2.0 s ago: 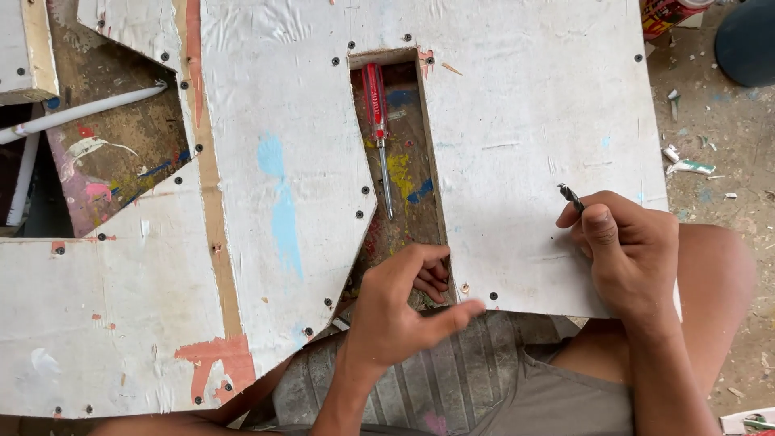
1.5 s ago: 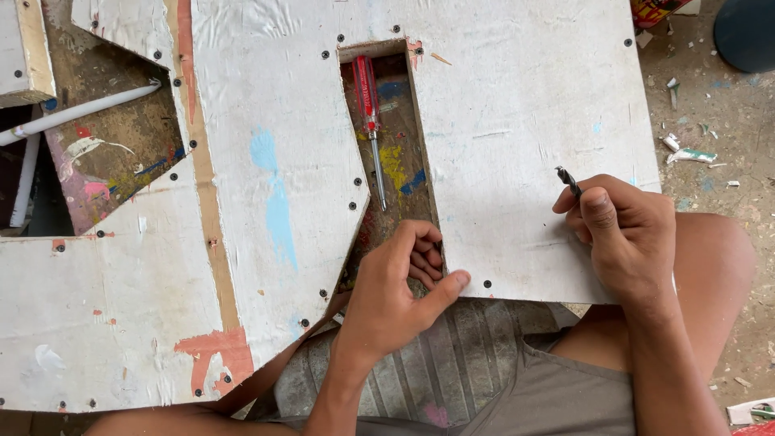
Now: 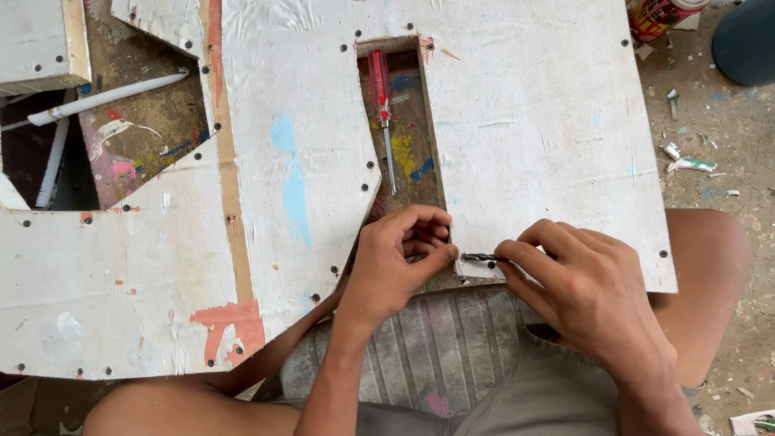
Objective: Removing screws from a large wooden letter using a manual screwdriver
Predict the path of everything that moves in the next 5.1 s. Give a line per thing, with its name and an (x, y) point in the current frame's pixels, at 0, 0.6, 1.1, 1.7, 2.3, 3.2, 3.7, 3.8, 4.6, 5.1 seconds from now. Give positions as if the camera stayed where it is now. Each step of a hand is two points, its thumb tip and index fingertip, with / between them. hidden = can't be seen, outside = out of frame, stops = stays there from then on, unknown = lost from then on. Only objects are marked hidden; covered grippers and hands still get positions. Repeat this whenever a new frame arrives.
black drill bit: (494, 257) (484, 257) (467, 260) (475, 258) (476, 257) (471, 256) (477, 252) (478, 252) (487, 246) hidden
left hand: (456, 249)/(454, 224) (454, 250)/(453, 228) (457, 251)/(452, 231) (443, 245)/(447, 226) (437, 248)/(450, 227) (452, 243)/(445, 238) (453, 245)/(443, 237) (455, 243)/(443, 236) (456, 241)/(445, 232) (453, 241)/(445, 230)
right hand: (503, 257)/(506, 255) (494, 254)/(509, 266) (499, 251)/(502, 263) (484, 252)/(507, 255) (485, 250)/(500, 259) (508, 242)/(502, 247) (507, 237)/(500, 259) (513, 249)/(506, 270) (489, 254)/(517, 239) (500, 243)/(460, 243)

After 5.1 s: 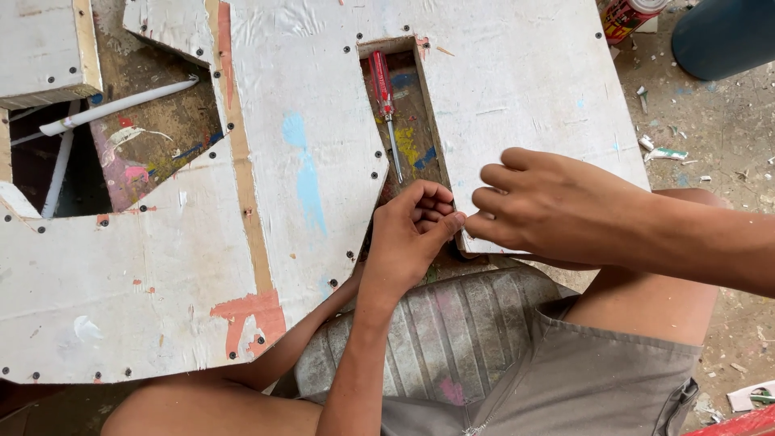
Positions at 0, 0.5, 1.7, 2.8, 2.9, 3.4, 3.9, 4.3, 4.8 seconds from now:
black drill bit: hidden hidden (487, 211) (481, 233) (481, 233) (480, 231) (485, 224) (476, 233) (477, 231)
right hand: (507, 215)/(470, 217) (485, 221)/(490, 220) (522, 191)/(520, 194) (522, 230)/(514, 231) (520, 222)/(522, 233) (482, 231)/(523, 242) (489, 227)/(520, 220) (501, 220)/(510, 220) (489, 237)/(491, 220)

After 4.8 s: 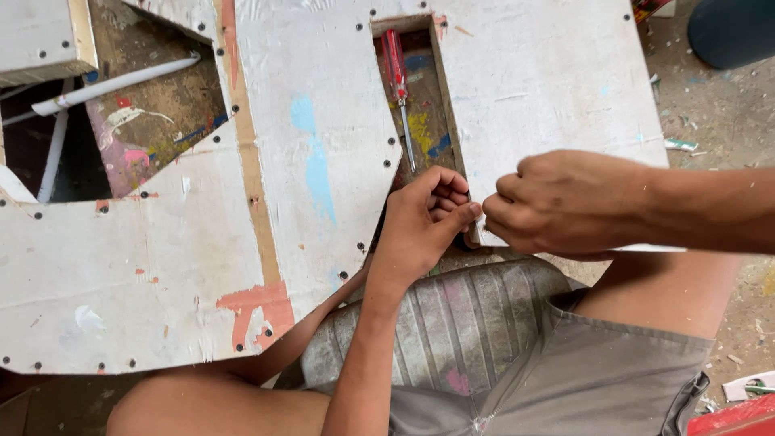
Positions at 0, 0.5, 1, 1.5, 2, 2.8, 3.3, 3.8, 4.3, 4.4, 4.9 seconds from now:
red-handled screwdriver: (402, 101) (402, 101) (402, 101) (402, 101) (402, 101) (415, 100) (425, 97) stops
black drill bit: (494, 221) (495, 217) (507, 169) (550, 108) (550, 110) (543, 106) (541, 107) (565, 84) (446, 99) (398, 81) (398, 81)
small black screw: hidden hidden hidden hidden hidden hidden hidden hidden hidden (405, 131) (500, 216)
left hand: (482, 207)/(468, 200) (478, 207)/(468, 196) (480, 211)/(471, 201) (480, 204)/(472, 194) (498, 211)/(471, 192) (460, 196)/(455, 167) (413, 169)/(425, 139) (412, 139)/(412, 138) (405, 108)/(409, 117) (388, 104)/(399, 110) (503, 199)/(511, 196)
right hand: (507, 230)/(509, 213) (509, 212)/(521, 221) (517, 173)/(551, 197) (553, 86)/(560, 108) (554, 84)/(562, 107) (555, 89)/(559, 107) (543, 101)/(552, 105) (597, 85)/(600, 62) (500, 115)/(483, 97) (524, 92)/(504, 77) (531, 102)/(514, 99)

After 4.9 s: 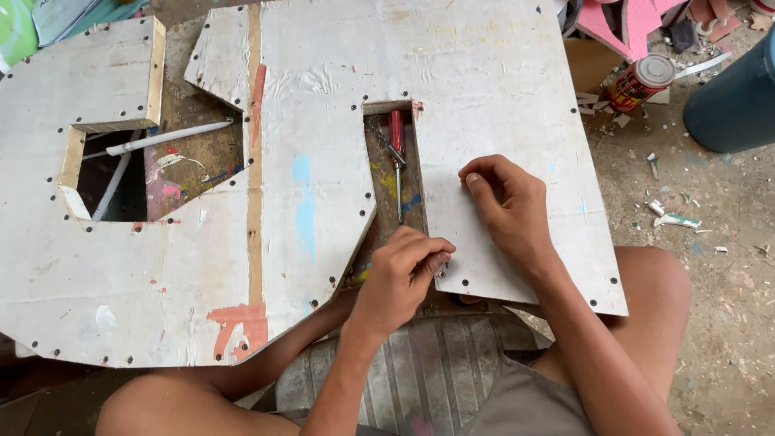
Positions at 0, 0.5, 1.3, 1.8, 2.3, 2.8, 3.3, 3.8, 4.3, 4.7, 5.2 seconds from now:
red-handled screwdriver: (397, 165) (397, 165) (397, 165) (397, 171) (449, 237) (508, 209) (492, 234) (484, 263) (484, 276) (476, 269) (470, 267)
left hand: (447, 252)/(453, 250) (444, 263)/(448, 263) (443, 271)/(448, 274) (442, 273)/(442, 281) (444, 278)/(442, 271) (444, 271)/(438, 272) (442, 273)/(439, 272) (442, 279)/(438, 265) (439, 278)/(445, 269) (446, 288)/(447, 268) (448, 280)/(453, 269)
right hand: (474, 175)/(461, 172) (469, 178)/(458, 175) (439, 191)/(437, 192) (393, 190)/(417, 209) (478, 279)/(478, 289) (471, 255)/(463, 253) (447, 273)/(442, 266) (447, 274)/(459, 283) (453, 284)/(440, 279) (437, 283)/(450, 284) (503, 279)/(493, 212)

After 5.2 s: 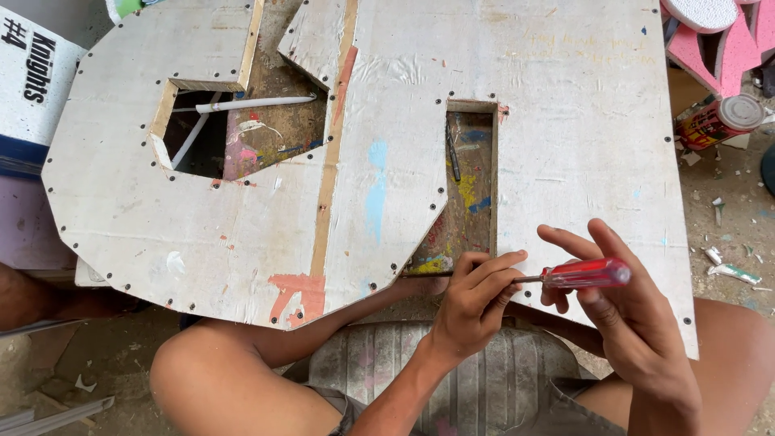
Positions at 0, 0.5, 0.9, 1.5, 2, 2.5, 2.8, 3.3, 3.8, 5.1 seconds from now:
red-handled screwdriver: (563, 276) (575, 272) (574, 271) (576, 273) (570, 265) (580, 273) (574, 272) (570, 274) (559, 286) (562, 279)
left hand: (519, 286)/(525, 276) (522, 288)/(520, 275) (517, 286)/(523, 267) (512, 280)/(526, 276) (517, 283)/(522, 261) (513, 278)/(523, 279) (511, 277)/(523, 279) (506, 275)/(526, 276) (511, 282)/(523, 279) (500, 278)/(524, 277)
right hand: (592, 294)/(595, 225) (559, 282)/(632, 263) (592, 284)/(620, 245) (586, 284)/(623, 247) (592, 282)/(607, 242) (556, 285)/(614, 257) (582, 295)/(613, 251) (563, 277)/(615, 255) (566, 313)/(554, 256) (535, 276)/(594, 227)

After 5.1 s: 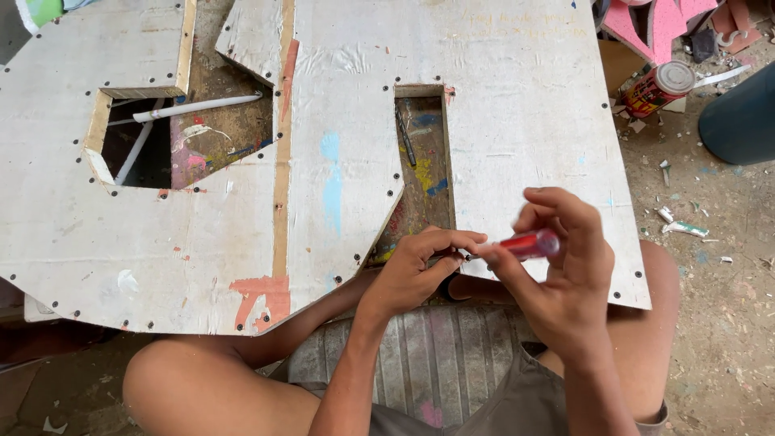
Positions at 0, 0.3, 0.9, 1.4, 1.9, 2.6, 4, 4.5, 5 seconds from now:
red-handled screwdriver: (509, 248) (502, 257) (498, 245) (493, 242) (492, 244) (503, 241) (493, 239) (500, 242) (499, 248)
left hand: (459, 257)/(481, 254) (459, 258)/(480, 257) (471, 262)/(481, 252) (465, 256)/(484, 252) (466, 255)/(479, 253) (467, 257)/(484, 251) (469, 257)/(483, 250) (468, 258)/(485, 250) (475, 259)/(491, 251)
right hand: (486, 250)/(534, 195) (503, 269)/(490, 246) (485, 259)/(496, 235) (475, 254)/(495, 226) (505, 246)/(506, 217) (482, 242)/(526, 218) (514, 268)/(516, 207) (506, 253)/(507, 220) (474, 255)/(529, 224)

